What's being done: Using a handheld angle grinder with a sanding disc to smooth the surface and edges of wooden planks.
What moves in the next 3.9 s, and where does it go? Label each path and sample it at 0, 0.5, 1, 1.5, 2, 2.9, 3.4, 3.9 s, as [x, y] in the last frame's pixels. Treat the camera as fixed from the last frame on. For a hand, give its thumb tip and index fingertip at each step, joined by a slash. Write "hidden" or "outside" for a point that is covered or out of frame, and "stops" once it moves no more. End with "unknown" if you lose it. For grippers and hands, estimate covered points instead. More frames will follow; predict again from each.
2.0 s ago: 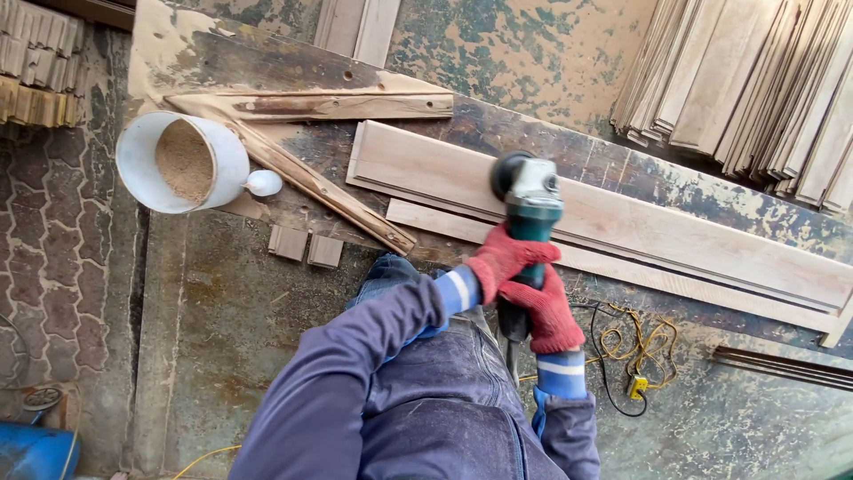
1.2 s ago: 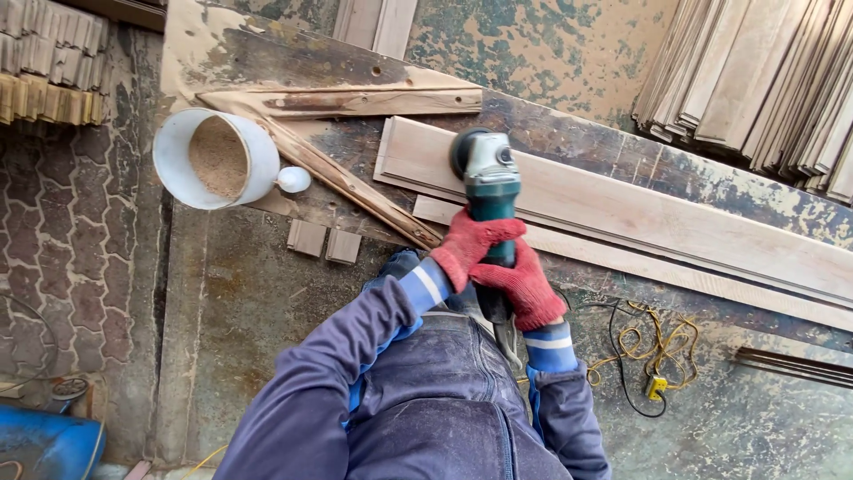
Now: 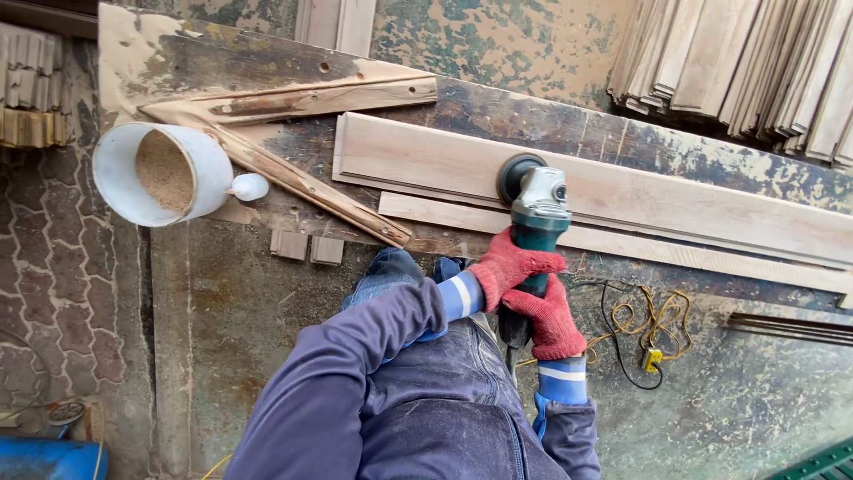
teal angle grinder: [536, 232] [377, 188] [552, 222] [571, 221] [631, 232] [552, 216] [618, 241] [493, 203]
left hand: [571, 264]/[545, 238] [422, 191]/[404, 185] [577, 246]/[562, 229] [602, 244]/[577, 222] [649, 250]/[626, 229] [579, 232]/[556, 216] [638, 263]/[618, 240] [517, 221]/[502, 206]
right hand: [498, 298]/[517, 274] [376, 261]/[391, 221] [521, 282]/[537, 258] [548, 282]/[560, 255] [608, 286]/[619, 265] [540, 276]/[550, 252] [586, 293]/[597, 278] [474, 269]/[488, 244]

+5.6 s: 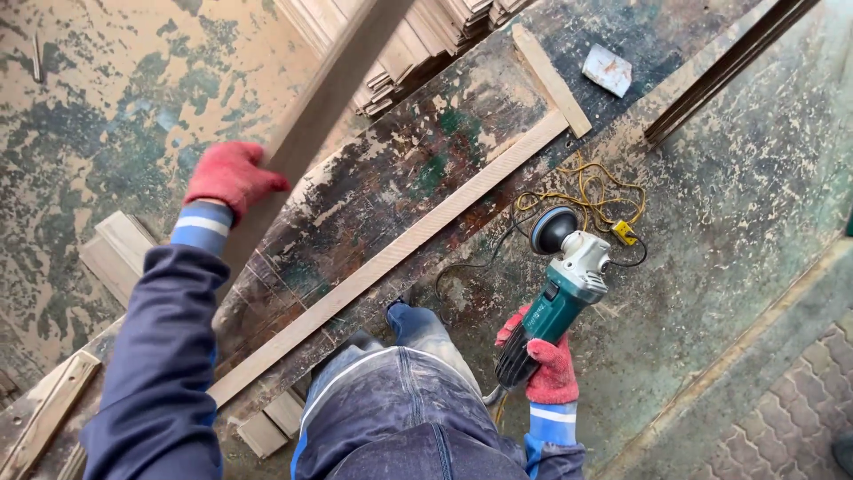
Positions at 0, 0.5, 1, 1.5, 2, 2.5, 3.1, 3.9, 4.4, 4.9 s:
teal angle grinder: [557, 301] [567, 323] [569, 342] [530, 351] [513, 331] [529, 351] [550, 344] [419, 376] outside [175, 470]
wide grooved wooden plank: [309, 120] [233, 169] [114, 244] [265, 276] [281, 270] [292, 302] [272, 297] [291, 292] stops
right hand: [534, 350]/[526, 309] [538, 375]/[531, 328] [544, 397]/[533, 348] [529, 411]/[508, 364] [552, 437]/[520, 397] [523, 405]/[503, 361] [540, 399]/[523, 350] [423, 426]/[407, 378] outside outside

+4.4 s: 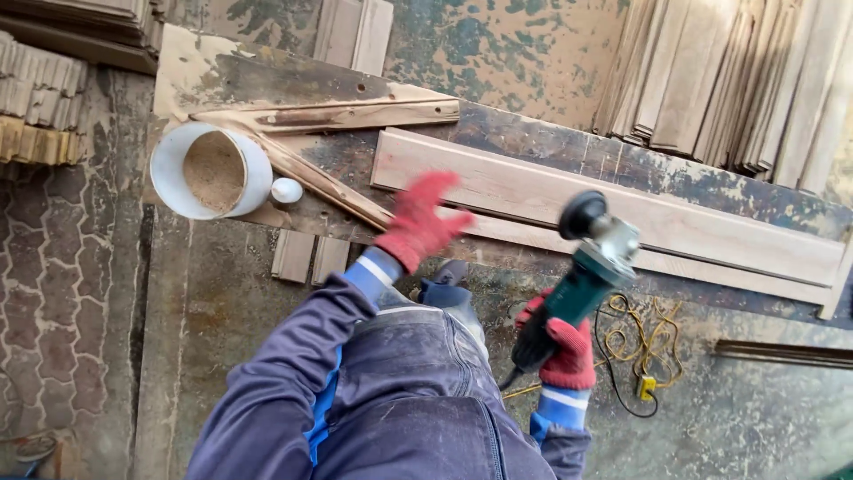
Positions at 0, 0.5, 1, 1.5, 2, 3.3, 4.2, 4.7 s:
teal angle grinder: [581, 285] [508, 236] [515, 237] [483, 226] [416, 205] [463, 207] [568, 252] [482, 226]
left hand: [461, 208]/[451, 170] [538, 254]/[522, 236] [541, 256]/[525, 237] [512, 242]/[497, 228] [449, 208]/[435, 207] [488, 216]/[476, 207] [594, 273]/[577, 254] [511, 244]/[496, 230]
right hand: [553, 326]/[548, 292] [476, 297]/[493, 275] [479, 295]/[496, 279] [453, 291]/[471, 272] [408, 274]/[424, 253] [439, 271]/[458, 255] [529, 304]/[544, 290] [453, 293]/[470, 276]

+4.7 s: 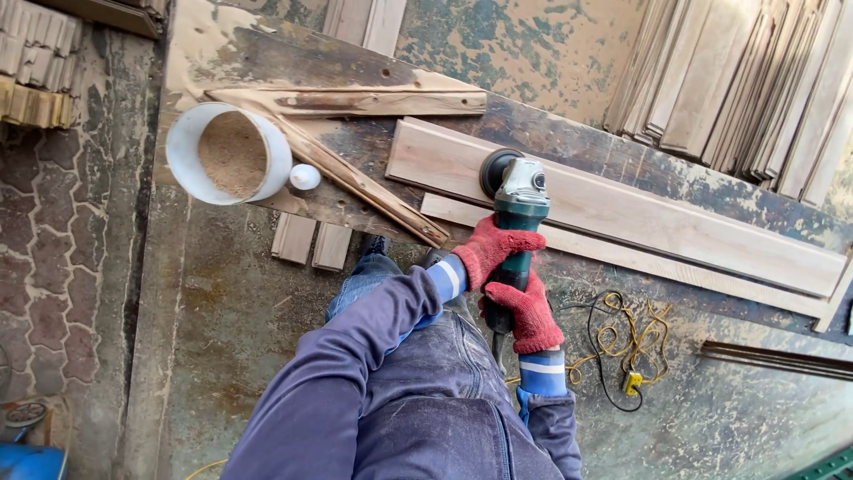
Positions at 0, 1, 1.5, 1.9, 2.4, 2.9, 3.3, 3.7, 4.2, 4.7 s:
teal angle grinder: [514, 224] [483, 200] [453, 206] [482, 197] [588, 241] [509, 221] [585, 235] [491, 220] [565, 228] [520, 217]
left hand: [544, 244]/[525, 228] [508, 210]/[492, 200] [478, 210]/[480, 209] [513, 216]/[509, 197] [612, 267]/[594, 243] [544, 233]/[522, 221] [604, 255]/[588, 239] [526, 227]/[506, 218] [592, 240]/[574, 229] [549, 233]/[532, 221]
right hand: [482, 291]/[498, 274] [457, 268]/[472, 252] [444, 278]/[458, 251] [468, 273]/[483, 250] [545, 292]/[556, 282] [492, 283]/[505, 266] [543, 290]/[553, 278] [485, 287]/[495, 262] [539, 286]/[551, 273] [492, 283]/[508, 264]

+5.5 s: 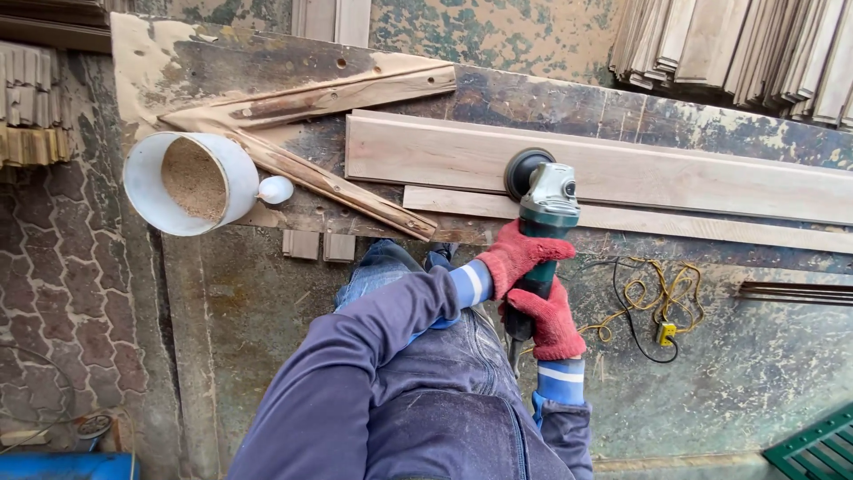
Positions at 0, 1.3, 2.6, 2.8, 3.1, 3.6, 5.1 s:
teal angle grinder: [542, 232] [427, 214] [407, 199] [428, 204] [388, 190] [389, 190] [519, 209]
left hand: [566, 251]/[549, 229] [459, 218]/[451, 216] [445, 206]/[433, 197] [450, 210]/[446, 202] [415, 211]/[423, 194] [433, 199]/[420, 186] [546, 230]/[531, 207]
right hand: [503, 301]/[520, 278] [422, 291]/[439, 254] [399, 282]/[418, 246] [412, 284]/[430, 254] [378, 272]/[399, 237] [369, 267]/[394, 237] [475, 277]/[493, 258]

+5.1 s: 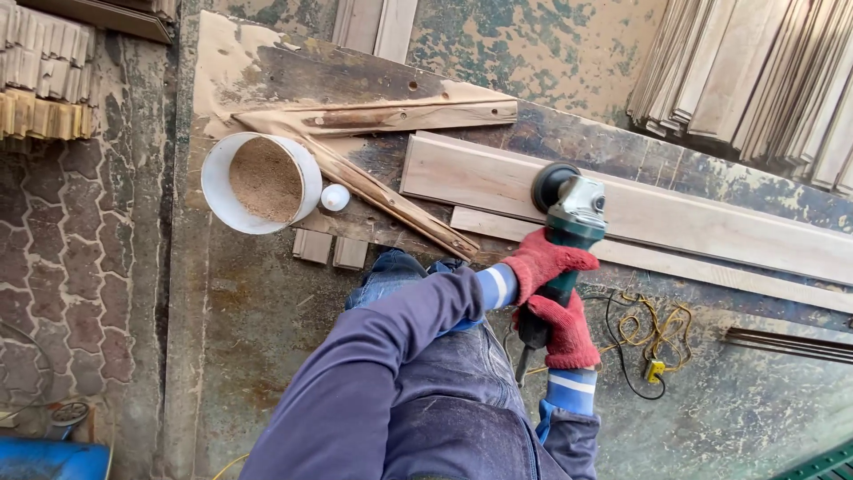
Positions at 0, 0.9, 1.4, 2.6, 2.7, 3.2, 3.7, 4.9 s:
teal angle grinder: [568, 243] [589, 240] [489, 238] [471, 221] [454, 217] [456, 203] [476, 204] [559, 245]
left hand: [594, 265]/[576, 241] [609, 258]/[590, 237] [521, 253]/[509, 242] [513, 235]/[492, 219] [497, 228]/[479, 215] [501, 216]/[483, 204] [506, 218]/[490, 211] [594, 265]/[570, 245]
right hand: [522, 303]/[537, 286] [545, 306]/[559, 283] [465, 312]/[480, 279] [448, 298]/[466, 268] [440, 291]/[457, 261] [436, 279]/[454, 252] [444, 284]/[462, 258] [541, 308]/[551, 287]

